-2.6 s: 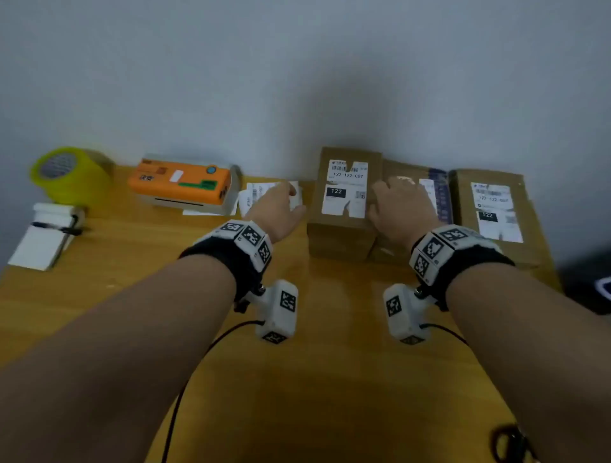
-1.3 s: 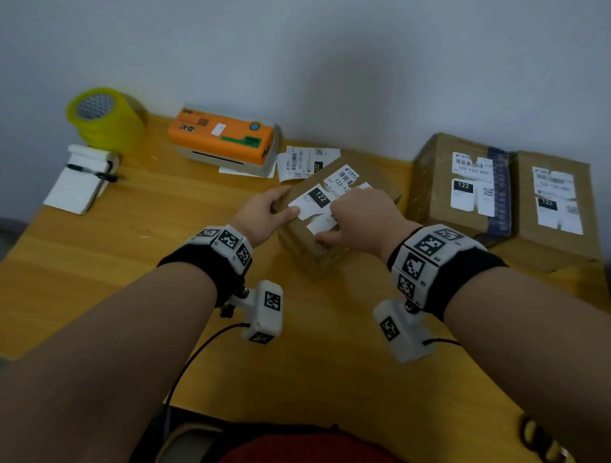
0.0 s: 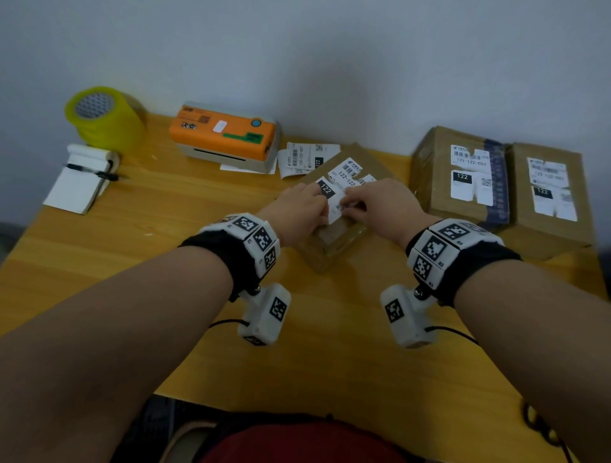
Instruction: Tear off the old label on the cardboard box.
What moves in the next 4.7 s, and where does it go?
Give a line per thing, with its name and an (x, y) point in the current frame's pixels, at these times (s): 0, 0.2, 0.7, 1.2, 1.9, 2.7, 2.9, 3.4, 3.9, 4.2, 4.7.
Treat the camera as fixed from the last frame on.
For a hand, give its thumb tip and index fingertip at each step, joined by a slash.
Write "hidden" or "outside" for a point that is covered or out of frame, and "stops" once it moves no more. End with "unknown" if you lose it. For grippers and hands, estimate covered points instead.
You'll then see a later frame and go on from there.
small brown cardboard box: (342, 207) (340, 207) (336, 204) (323, 208) (314, 208) (297, 208) (299, 211) (300, 215) (304, 215) (305, 215) (288, 222)
old white shipping label: (342, 186) (340, 189) (330, 184) (315, 190) (310, 188) (282, 189) (279, 192) (288, 191) (289, 189) (291, 188) (276, 192)
torn white label strip: hidden hidden hidden hidden hidden hidden hidden (308, 195) (336, 179) (356, 173) (273, 156)
left hand: (330, 214)/(326, 212) (318, 193)/(316, 189) (302, 211)/(299, 169) (282, 211)/(272, 168) (277, 218)/(268, 174) (269, 216)/(259, 172) (282, 226)/(259, 174) (280, 227)/(258, 174) (281, 226)/(258, 174) (283, 224)/(259, 174) (256, 154)/(264, 178)
right hand: (341, 206)/(339, 199) (341, 207)/(339, 199) (303, 219)/(311, 217) (291, 194)/(296, 198) (281, 206)/(288, 211) (291, 188)/(295, 194) (293, 192)/(290, 178) (321, 181)/(324, 164) (361, 156)/(363, 143) (388, 144)/(388, 132) (295, 153)/(291, 153)

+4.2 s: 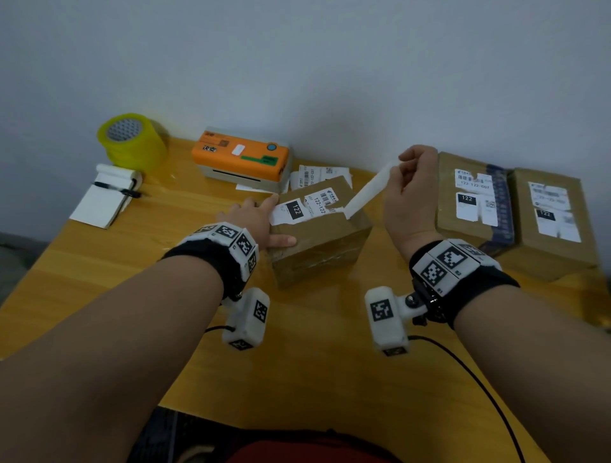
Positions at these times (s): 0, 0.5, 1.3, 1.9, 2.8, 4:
small brown cardboard box: (319, 231) (303, 237) (299, 230) (291, 232) (294, 244) (293, 242)
old white shipping label: (305, 206) (293, 209) (288, 208) (282, 213) (275, 224) (273, 226)
torn white label strip: (369, 191) (296, 175) (217, 246) (218, 261) stops
left hand: (297, 240)/(275, 193) (277, 174)/(282, 196) (212, 244)/(216, 244) (208, 248)/(210, 251) (261, 229)/(264, 197) (259, 229)/(263, 197)
right hand: (398, 166)/(397, 155) (312, 173)/(308, 173) (262, 217)/(263, 195) (261, 208)/(254, 199) (267, 214)/(260, 206) (261, 212)/(259, 211)

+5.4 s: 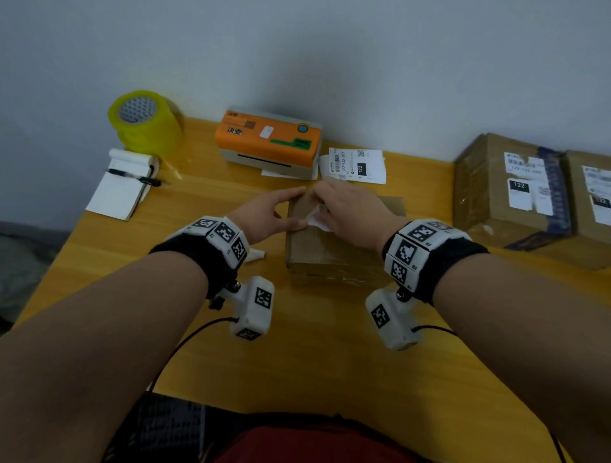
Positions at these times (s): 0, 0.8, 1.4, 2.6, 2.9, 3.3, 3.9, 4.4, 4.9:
small brown cardboard box: (342, 237) (341, 235) (342, 239) (343, 239) (351, 246) (358, 250) (352, 250) (354, 247) (343, 243)
old white shipping label: (319, 221) (327, 219) (338, 215) (371, 223) (372, 227) (373, 228) (368, 231) (370, 222) (351, 213)
left hand: (306, 223)/(306, 186) (309, 226)/(303, 186) (311, 226)/(304, 185) (314, 227)/(306, 184) (363, 219)/(347, 195) (375, 220)/(344, 203) (348, 220)/(346, 219) (349, 202)/(347, 205) (344, 196)/(339, 187)
right hand: (311, 215)/(310, 197) (319, 209)/(317, 209) (334, 217)/(332, 215) (364, 194)/(364, 193) (345, 185)/(341, 185) (373, 229)/(359, 194) (364, 270)/(357, 205) (357, 253)/(359, 203) (339, 224)/(351, 205)

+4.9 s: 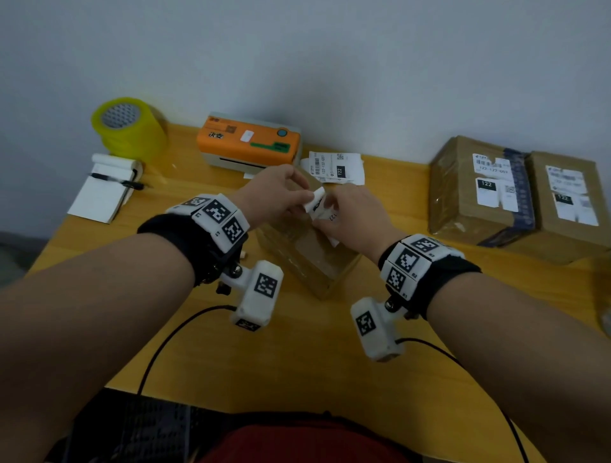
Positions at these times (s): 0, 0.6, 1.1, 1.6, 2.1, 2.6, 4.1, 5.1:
small brown cardboard box: (313, 237) (317, 226) (321, 228) (318, 227) (319, 219) (319, 218) (320, 219) (314, 219)
old white shipping label: (321, 208) (336, 218) (335, 229) (328, 231) (322, 227) (323, 229) (332, 224) hidden
crumpled white label scrap: hidden hidden hidden hidden hidden hidden (357, 197) (240, 250)
left hand: (315, 193)/(311, 185) (318, 235)/(301, 187) (303, 237)/(285, 175) (305, 233)/(299, 186) (298, 229)/(300, 182) (296, 231)/(298, 184) (309, 222)/(308, 183) (231, 250)/(232, 254)
right hand: (313, 221)/(325, 203) (329, 216)/(330, 209) (320, 227)/(306, 209) (314, 218)/(316, 215) (316, 215)/(304, 186) (317, 215)/(319, 214) (356, 197)/(349, 179) (304, 222)/(309, 222)

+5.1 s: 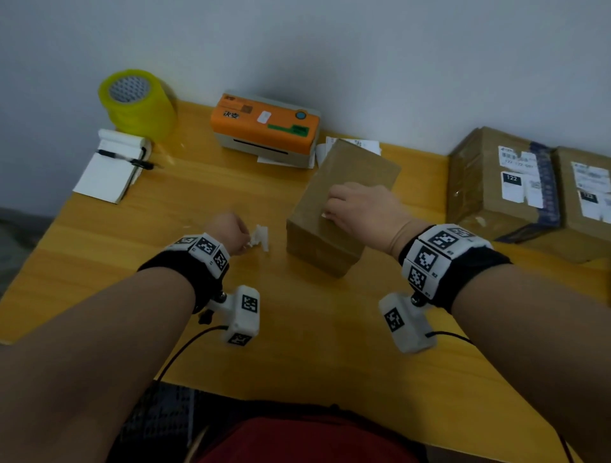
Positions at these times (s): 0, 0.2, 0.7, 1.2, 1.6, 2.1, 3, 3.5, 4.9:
left hand: (247, 236)/(247, 240) (248, 236)/(246, 241) (252, 238)/(251, 240) (260, 228)/(257, 228) (342, 188)/(342, 171) (333, 208)/(330, 203) (337, 223)/(327, 207) stops
right hand: (328, 210)/(331, 210) (326, 210)/(332, 208) (325, 209)/(329, 205) (339, 198)/(343, 199) (346, 180)/(349, 182) (355, 231)/(355, 219) (358, 211)/(358, 212) (355, 222)/(349, 221) (351, 212)/(354, 210)

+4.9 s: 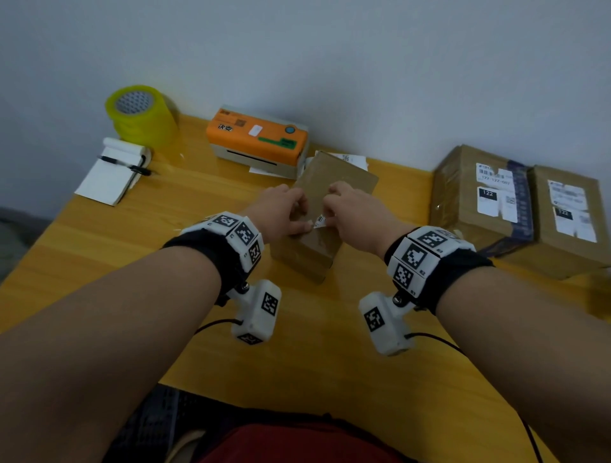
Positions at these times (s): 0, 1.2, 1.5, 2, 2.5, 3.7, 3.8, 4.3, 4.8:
old white shipping label: (320, 221) (332, 202) (328, 204) (324, 206) (318, 209) (307, 202) (310, 196) (318, 198) (326, 194)
left hand: (312, 226)/(305, 210) (312, 224)/(305, 210) (315, 222)/(306, 203) (322, 202)/(312, 210) (317, 211)/(307, 217) (308, 201)/(301, 195) (308, 196)/(303, 191) (319, 196)/(322, 185) (331, 201)/(332, 186)
right hand: (326, 218)/(329, 216) (334, 191)/(339, 193) (322, 196)/(329, 194) (334, 230)/(331, 189) (329, 232)/(328, 185) (316, 200)/(315, 201) (318, 193)/(315, 193) (314, 192)/(314, 194) (324, 195)/(326, 194)

